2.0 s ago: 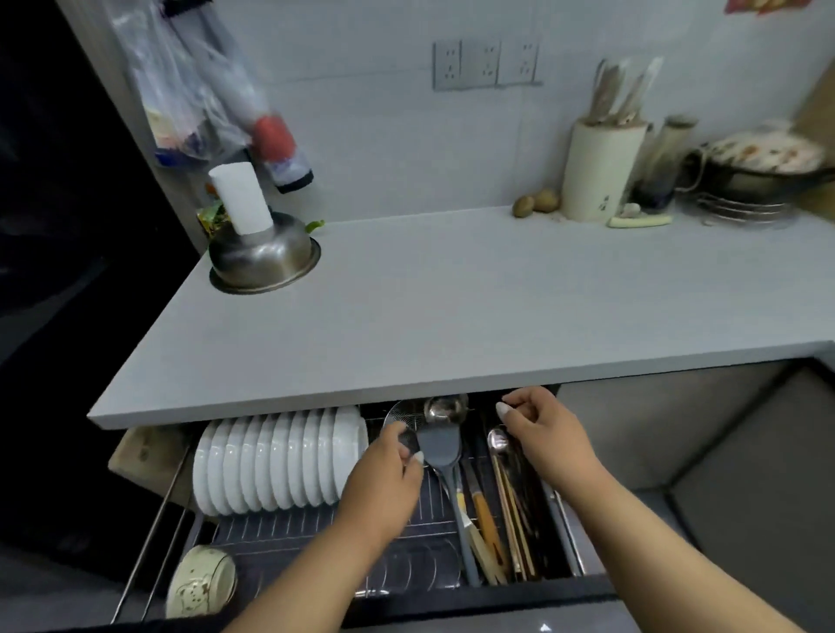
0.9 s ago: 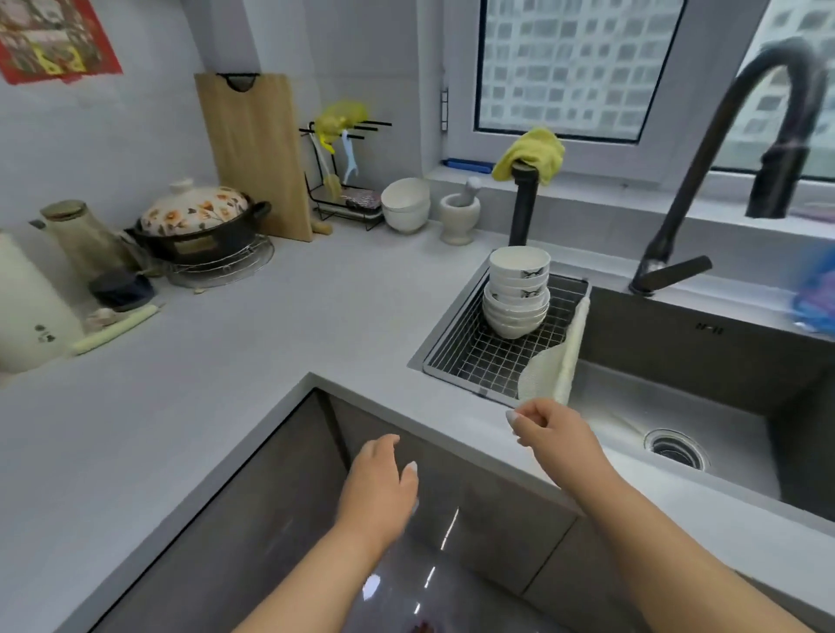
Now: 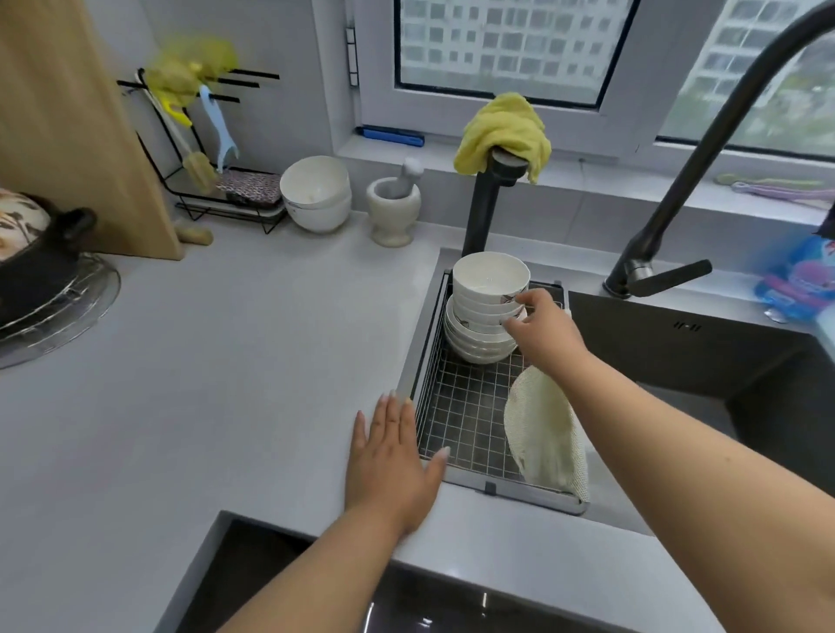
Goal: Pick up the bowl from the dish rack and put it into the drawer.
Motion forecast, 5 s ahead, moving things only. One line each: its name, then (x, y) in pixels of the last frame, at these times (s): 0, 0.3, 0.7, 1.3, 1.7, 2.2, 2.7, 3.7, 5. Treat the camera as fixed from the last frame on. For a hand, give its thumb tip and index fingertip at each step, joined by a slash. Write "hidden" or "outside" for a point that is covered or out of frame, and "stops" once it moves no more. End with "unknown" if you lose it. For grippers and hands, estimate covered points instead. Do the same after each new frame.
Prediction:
white bowl with black cartoon print: (491, 279) (490, 278) (491, 277) (503, 352) (482, 538) outside hidden hidden hidden
left hand: (445, 442)/(404, 392) (442, 433)/(406, 384) (442, 431)/(408, 381) (423, 443)/(395, 398) (363, 528)/(387, 525) outside unknown
right hand: (507, 315)/(517, 296) (493, 305)/(501, 294) (494, 286)/(504, 286) (500, 389)/(530, 388) (495, 605)/(533, 572) outside unknown

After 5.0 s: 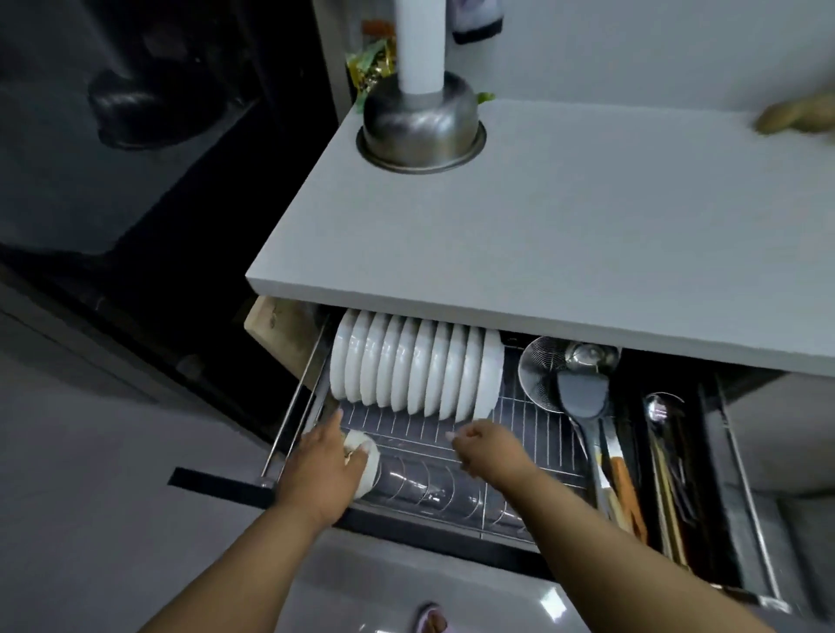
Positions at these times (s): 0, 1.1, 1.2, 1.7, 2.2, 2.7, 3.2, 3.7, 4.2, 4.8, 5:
white bowl with black cartoon print: outside outside outside outside outside outside hidden outside outside (810, 440) (600, 436)
left hand: (365, 439)/(338, 404) outside outside outside outside outside outside outside outside (706, 422)/(711, 438) (477, 436)/(486, 454)
right hand: (447, 436)/(458, 452) outside outside outside outside outside unknown

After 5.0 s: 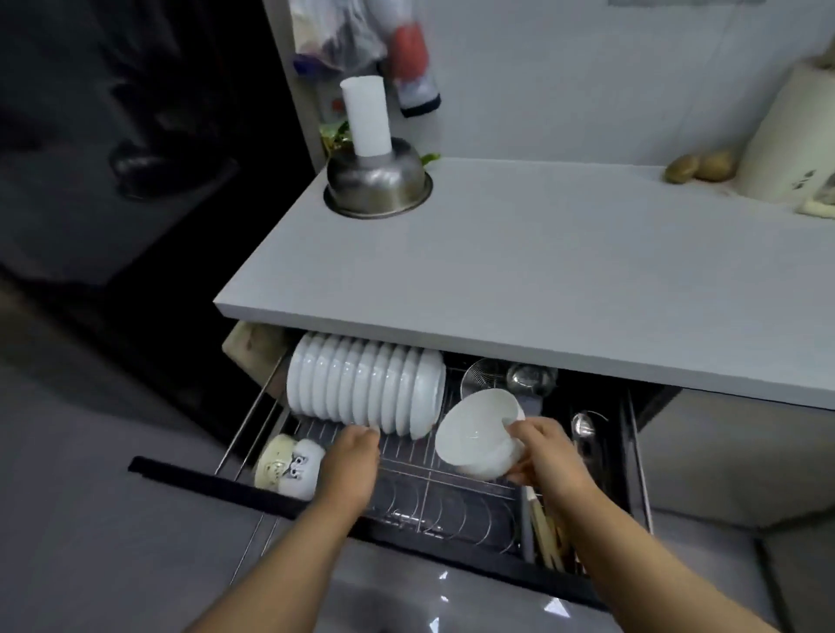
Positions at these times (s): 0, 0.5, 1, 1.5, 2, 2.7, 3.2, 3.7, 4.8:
white bowl with black cartoon print: (480, 433) (355, 465) (331, 469) stops
left hand: (373, 429)/(382, 445) (282, 448)/(274, 433) (284, 449)/(279, 427) (284, 449)/(280, 432) (389, 434)/(391, 432) outside outside outside outside
right hand: (502, 425)/(504, 432) (349, 449)/(382, 444) (312, 463)/(347, 453) (320, 460)/(332, 464) (475, 434)/(482, 449) outside outside outside outside

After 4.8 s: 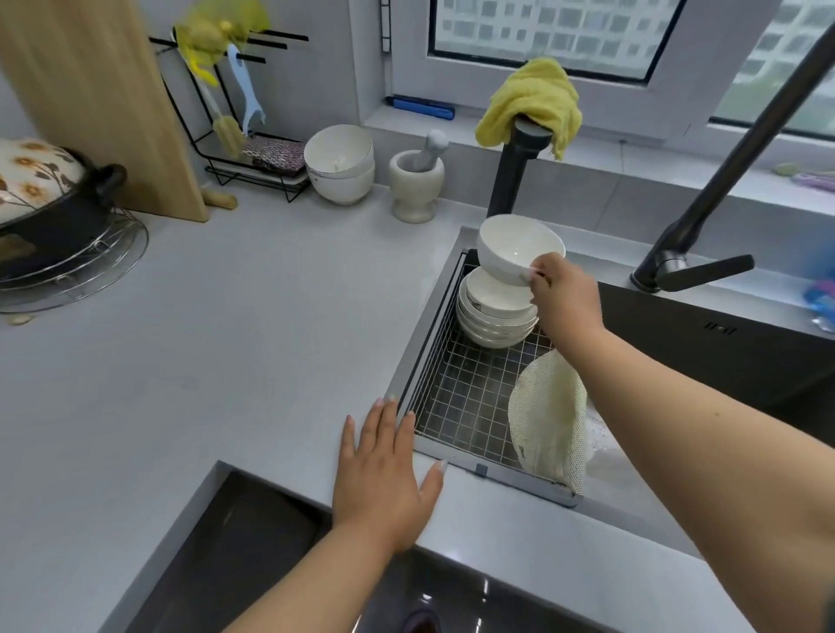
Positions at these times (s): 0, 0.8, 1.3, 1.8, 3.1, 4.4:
white bowl with black cartoon print: (519, 249) outside hidden hidden hidden hidden
left hand: (440, 456)/(408, 399) outside/(356, 610) unknown
right hand: (532, 270)/(528, 274) outside unknown

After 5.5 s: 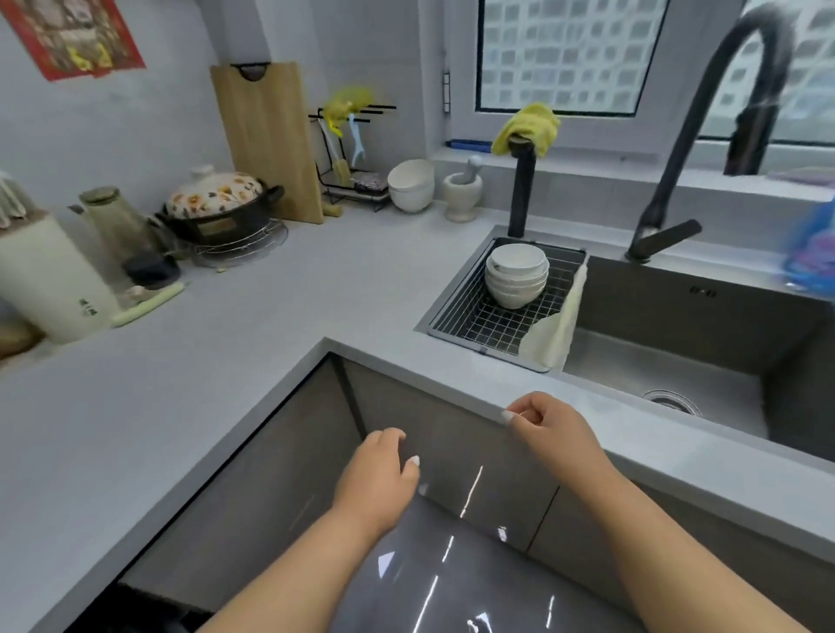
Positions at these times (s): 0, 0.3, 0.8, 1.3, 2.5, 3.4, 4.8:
white bowl with black cartoon print: (518, 260) (518, 260) (518, 260) (516, 258) (477, 329) (152, 619) outside
left hand: (413, 449)/(403, 425) (442, 385)/(426, 360) (462, 328)/(442, 300) (467, 318)/(452, 291) (441, 319)/(456, 339) outside unknown
right hand: (505, 410)/(507, 417) (538, 373)/(541, 381) (515, 296)/(519, 301) (517, 275)/(519, 276) (475, 364)/(500, 353) (191, 579)/(195, 592) outside

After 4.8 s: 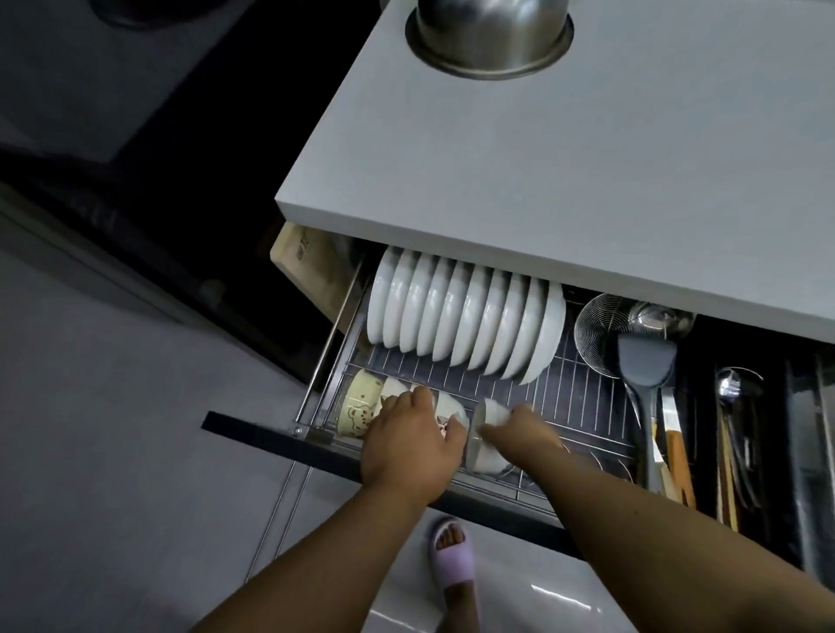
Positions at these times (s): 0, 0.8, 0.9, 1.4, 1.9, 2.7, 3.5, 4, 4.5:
left hand: (453, 407)/(429, 388) (459, 411)/(435, 393) (472, 405)/(453, 393) outside outside outside outside outside outside
right hand: (479, 424)/(510, 415) (514, 407)/(530, 429) (554, 401)/(570, 422) outside outside unknown

